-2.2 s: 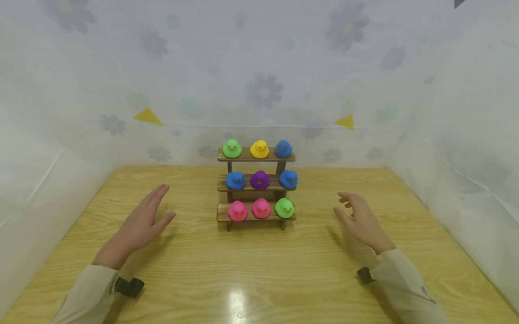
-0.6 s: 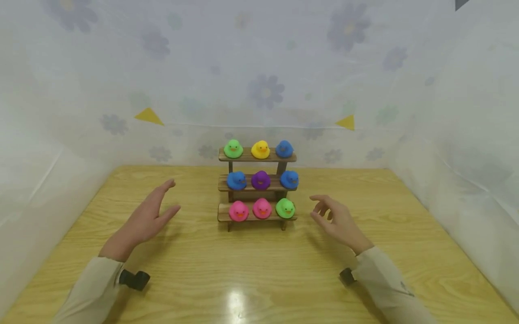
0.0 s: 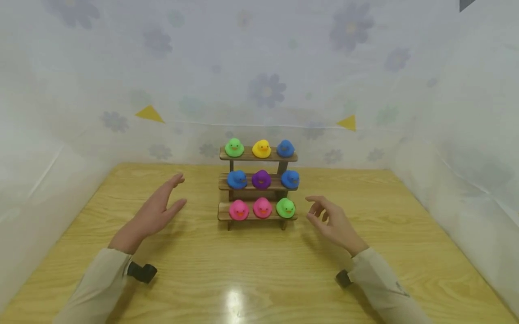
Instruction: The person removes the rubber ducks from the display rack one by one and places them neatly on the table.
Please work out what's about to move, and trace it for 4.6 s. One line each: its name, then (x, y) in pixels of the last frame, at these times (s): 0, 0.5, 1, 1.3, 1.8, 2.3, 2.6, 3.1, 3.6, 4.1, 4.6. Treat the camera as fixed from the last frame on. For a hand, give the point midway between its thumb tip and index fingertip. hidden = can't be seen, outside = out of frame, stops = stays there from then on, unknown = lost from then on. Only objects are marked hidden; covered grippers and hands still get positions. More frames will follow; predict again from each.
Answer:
green rubber duck: (285, 208) (285, 208) (285, 208) (285, 208) (285, 208) (285, 208) (285, 208) (285, 208) (285, 208) (289, 206) (297, 203)
left hand: (187, 186) (200, 187) (206, 184) (212, 179) (218, 174) (225, 167) stops
right hand: (309, 207) (304, 207) (302, 206) (298, 206) (295, 207) (293, 208) (292, 208) (291, 209) (290, 208) (293, 205) (301, 201)

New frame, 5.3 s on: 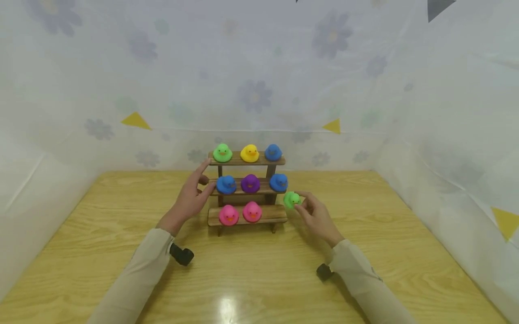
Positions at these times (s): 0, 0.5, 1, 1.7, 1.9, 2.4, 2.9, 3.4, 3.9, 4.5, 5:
right hand: (297, 200) (298, 199) (304, 195) (306, 194) (306, 195) (305, 196) (307, 195) (309, 196) (309, 196) (303, 203) (296, 206)

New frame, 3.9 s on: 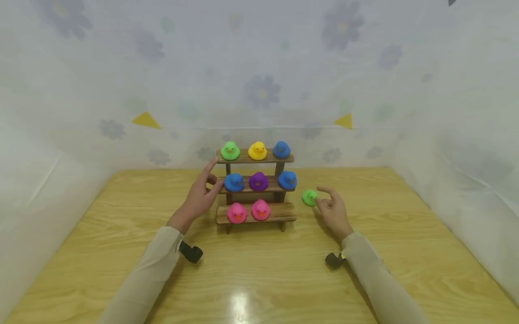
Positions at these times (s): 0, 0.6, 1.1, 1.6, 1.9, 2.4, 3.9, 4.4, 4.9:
right hand: (318, 194) (313, 202) (305, 204) (299, 207) (293, 207) (287, 210) (269, 212) (264, 209) (262, 210)

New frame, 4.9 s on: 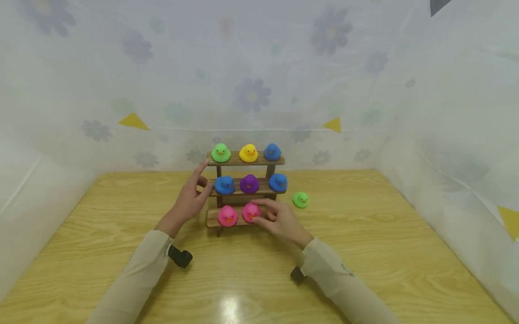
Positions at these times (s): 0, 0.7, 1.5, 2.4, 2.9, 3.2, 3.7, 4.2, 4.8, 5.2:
pink rubber duck: (251, 212) (255, 209) (260, 209) (270, 210) (276, 210) (278, 211) (285, 208) (292, 202) (301, 197) (306, 193)
right hand: (254, 212) (258, 209) (264, 207) (273, 208) (279, 208) (282, 207) (288, 205) (295, 199) (305, 193) (311, 190)

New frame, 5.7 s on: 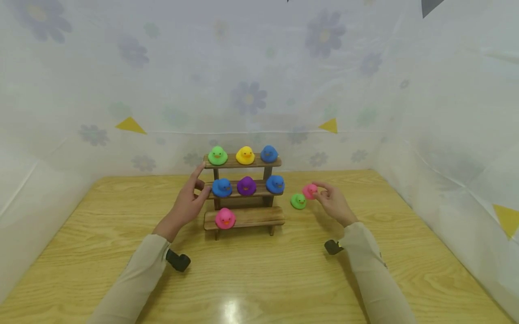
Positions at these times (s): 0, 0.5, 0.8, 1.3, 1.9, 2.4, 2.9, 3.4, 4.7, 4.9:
right hand: (313, 188) (317, 192) (317, 193) (317, 195) (317, 190) (313, 187) (307, 185) (302, 183) (275, 201) (274, 202)

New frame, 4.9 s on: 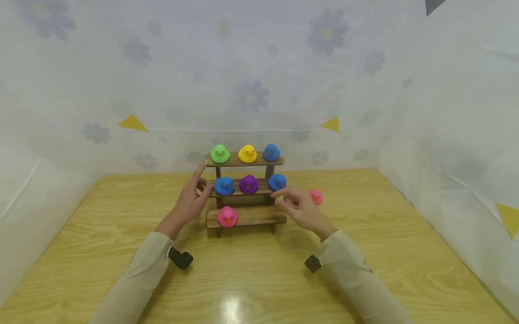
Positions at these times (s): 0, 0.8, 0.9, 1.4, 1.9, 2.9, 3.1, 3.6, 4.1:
right hand: (276, 201) (265, 209) (263, 211) (256, 216) (248, 217) (231, 216) stops

